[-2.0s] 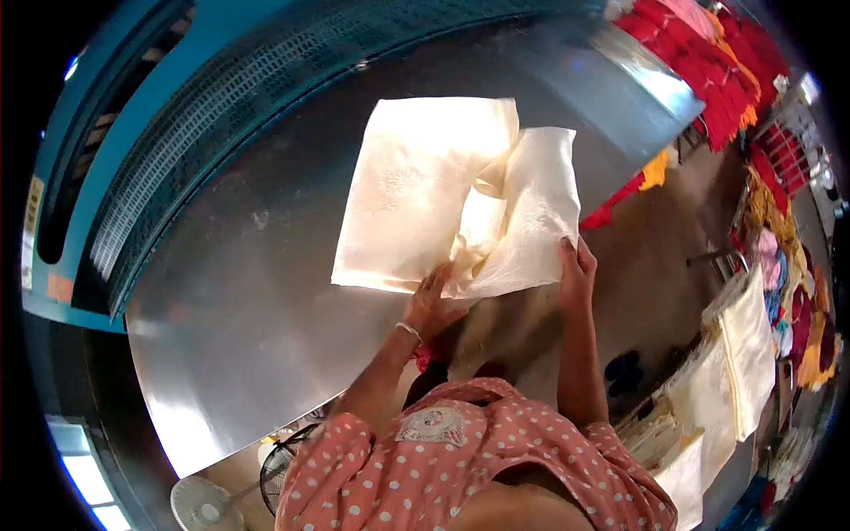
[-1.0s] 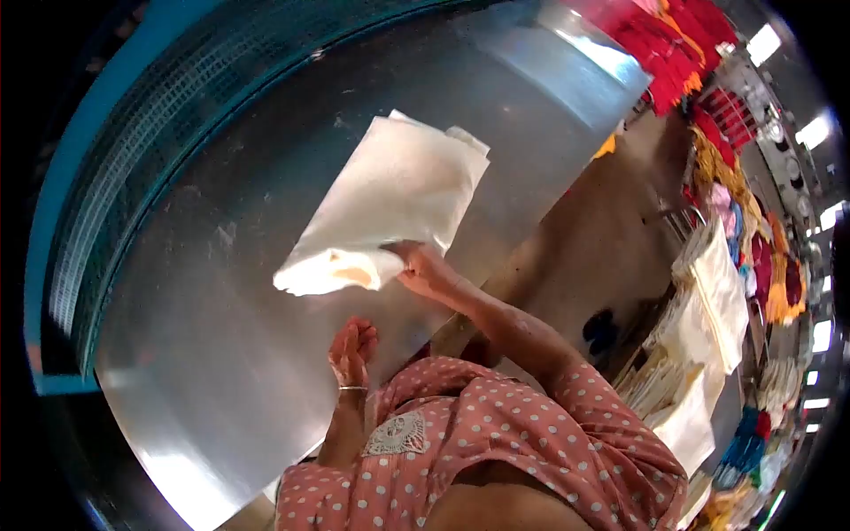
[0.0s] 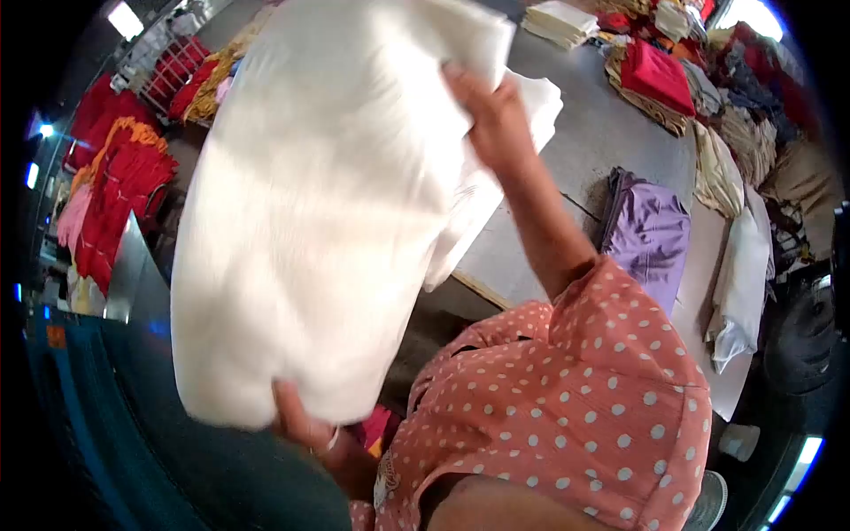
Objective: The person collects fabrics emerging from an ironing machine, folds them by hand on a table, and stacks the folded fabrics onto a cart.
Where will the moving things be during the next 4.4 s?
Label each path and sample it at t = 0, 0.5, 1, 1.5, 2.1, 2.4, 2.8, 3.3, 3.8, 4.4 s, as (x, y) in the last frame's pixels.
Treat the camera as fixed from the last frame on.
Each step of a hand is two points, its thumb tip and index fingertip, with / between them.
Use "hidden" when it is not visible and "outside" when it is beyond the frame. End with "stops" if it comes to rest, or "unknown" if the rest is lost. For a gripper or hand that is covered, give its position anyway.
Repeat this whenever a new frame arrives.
ivory satin cloth: (325, 212) (436, 149) (434, 166) (321, 196) (415, 133) (417, 125) (421, 119) (503, 78) (562, 44) (568, 38)
stack of folded ivory cloths: (511, 153) (511, 153) (511, 153) (511, 153) (404, 139) (408, 132) (416, 130) (496, 89) (554, 54) (558, 50)
left hand: (291, 384)/(270, 358) (396, 203)/(380, 200) (374, 301)/(360, 288) (362, 384)/(361, 375) (381, 258)/(399, 255) (375, 263)/(391, 265) (390, 223)/(403, 230) (456, 161)/(463, 170) (523, 87)/(523, 93) (516, 156)/(513, 159)
right hand: (443, 85)/(434, 73) (491, 91)/(499, 63) (447, 133)/(445, 110) (287, 301)/(269, 281) (435, 207)/(442, 174) (435, 199)/(440, 171) (433, 174)/(441, 151) (518, 102)/(522, 88) (573, 54)/(576, 51) (574, 55)/(576, 51)

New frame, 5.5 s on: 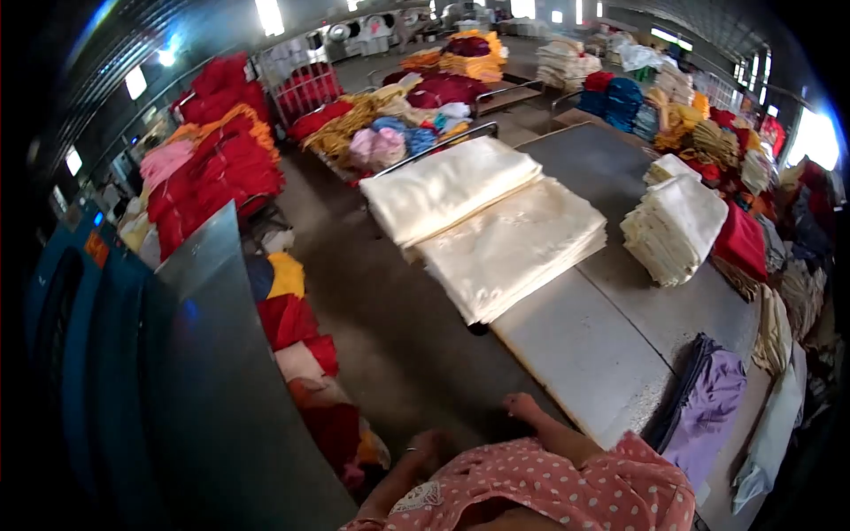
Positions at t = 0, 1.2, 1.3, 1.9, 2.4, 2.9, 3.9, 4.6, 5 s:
peach-cream satin cloth: hidden hidden hidden hidden hidden outside outside (249, 521) outside
left hand: (441, 444)/(443, 437) (411, 342)/(408, 343) (403, 345)/(400, 346) (323, 424)/(311, 417) outside outside outside (261, 519)/(254, 517) outside
right hand: (503, 406)/(505, 407) (474, 260)/(474, 246) (474, 260)/(474, 249) (303, 396)/(296, 394) (265, 457)/(254, 452) (262, 459)/(252, 456) (241, 443)/(246, 450) (272, 497)/(265, 503) (276, 471)/(269, 472)

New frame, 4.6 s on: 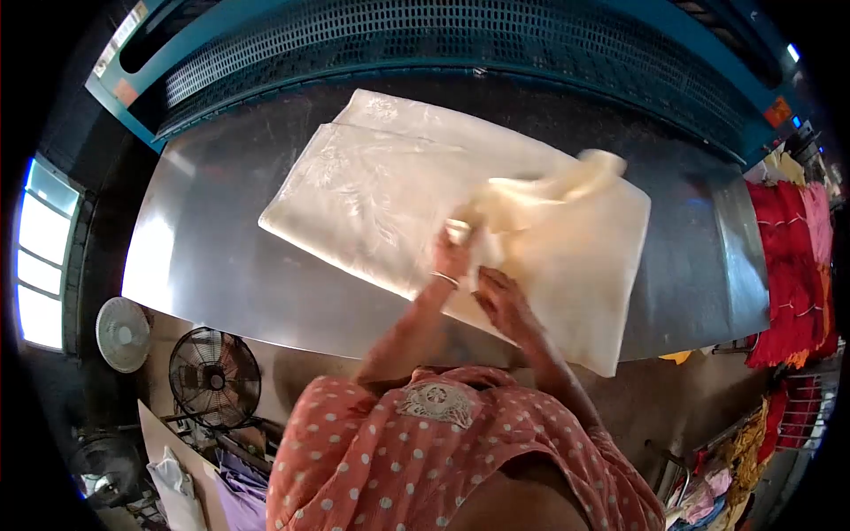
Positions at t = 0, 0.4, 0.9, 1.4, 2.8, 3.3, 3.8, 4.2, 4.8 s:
peach-cream satin cloth: (465, 219) (430, 217) (501, 236) (495, 246) outside outside outside outside outside
left hand: (461, 237)/(468, 222) (275, 238)/(276, 237) (470, 298)/(481, 278) (491, 333)/(484, 303) (405, 504)/(430, 496) outside (403, 458)/(418, 453) (401, 419)/(414, 414) (429, 406)/(438, 398)
right hand: (480, 295)/(479, 276) (510, 313)/(514, 301) (579, 326)/(577, 324) (483, 300)/(489, 277) outside outside outside (393, 458)/(402, 454) (409, 476)/(414, 477)

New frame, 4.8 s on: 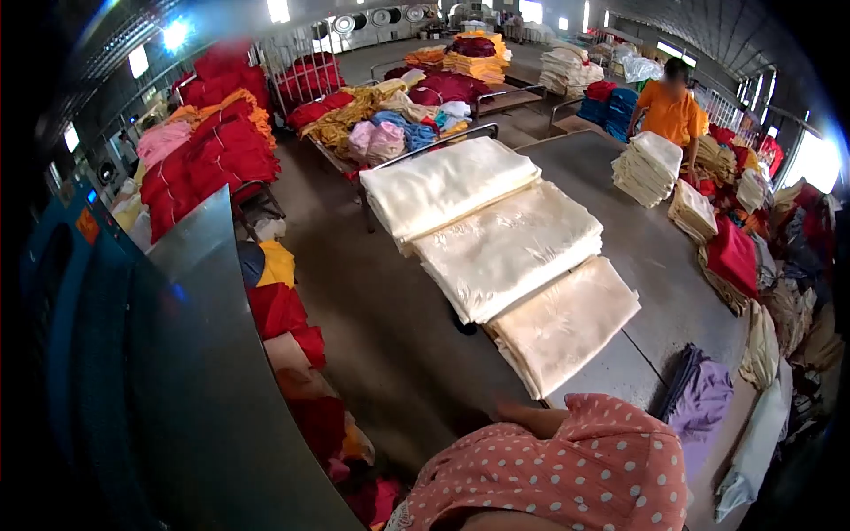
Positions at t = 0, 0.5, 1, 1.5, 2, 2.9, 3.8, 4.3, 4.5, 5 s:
golden tan cloth: (159, 429) (159, 429) (159, 429) (159, 429) (159, 429) (159, 429) (159, 429) (159, 429) outside outside
left hand: (401, 466)/(395, 461) (419, 450)/(410, 443) outside outside outside unknown
right hand: (492, 422)/(492, 415) (381, 396)/(380, 398) (275, 484)/(262, 479) (274, 485)/(264, 483) (274, 486)/(266, 483) (273, 486)/(264, 484) (273, 486)/(263, 484) (269, 488)/(260, 485) (269, 487)/(260, 485) (229, 483)/(234, 483)

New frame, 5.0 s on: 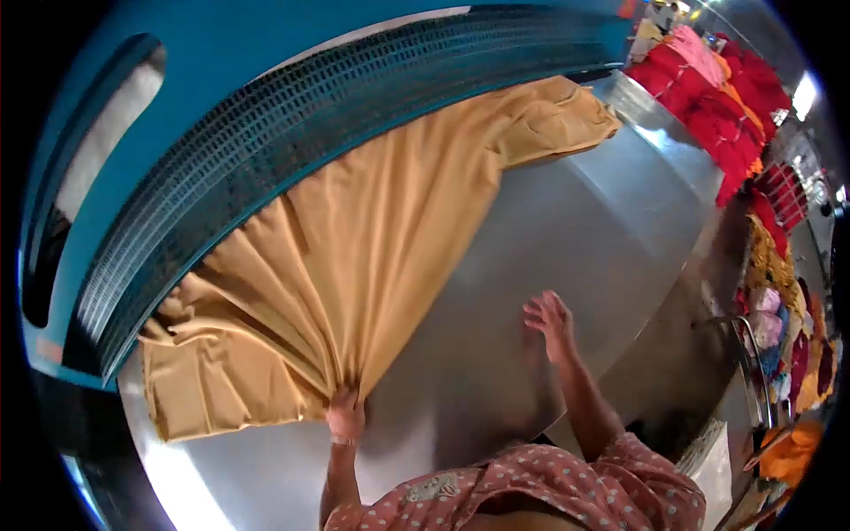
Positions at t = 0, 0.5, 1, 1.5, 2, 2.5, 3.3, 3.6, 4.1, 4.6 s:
golden tan cloth: (365, 252) (398, 317) (416, 320) (400, 215) (416, 211) (452, 279) (401, 350) (349, 361) (382, 340) (413, 341)
left hand: (358, 400)/(356, 394) (335, 490)/(341, 489) (264, 481)/(258, 485) (109, 287)/(110, 279) (381, 308)/(379, 283) (359, 476)/(358, 467) (319, 323)/(323, 318) (231, 443)/(237, 447) (330, 365)/(328, 363) (350, 437)/(322, 420)
right hand: (548, 299)/(541, 296) (599, 260)/(601, 244) (721, 316)/(712, 305) (660, 67)/(651, 58) (551, 292)/(527, 299) (602, 220)/(592, 218) (435, 392)/(418, 363) (505, 347)/(499, 331) (556, 349)/(564, 334) (553, 372)/(550, 369)

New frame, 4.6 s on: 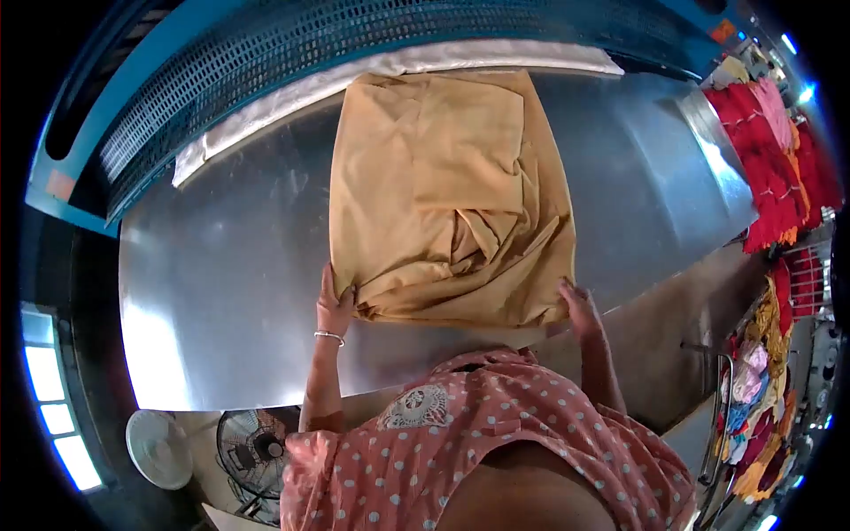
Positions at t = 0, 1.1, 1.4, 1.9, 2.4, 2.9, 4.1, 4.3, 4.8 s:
golden tan cloth: (449, 202) (446, 357) outside outside outside outside outside hidden hidden
left hand: (350, 287)/(328, 262) (435, 367)/(420, 358) (428, 518)/(418, 508) outside outside outside (501, 357)/(501, 341) (477, 320)/(478, 301) (390, 130)/(390, 122)
right hand: (565, 286)/(561, 286) (512, 230)/(497, 224) (420, 401)/(404, 384) outside outside outside (574, 276)/(568, 268) (580, 234)/(578, 226) (530, 183)/(533, 173)

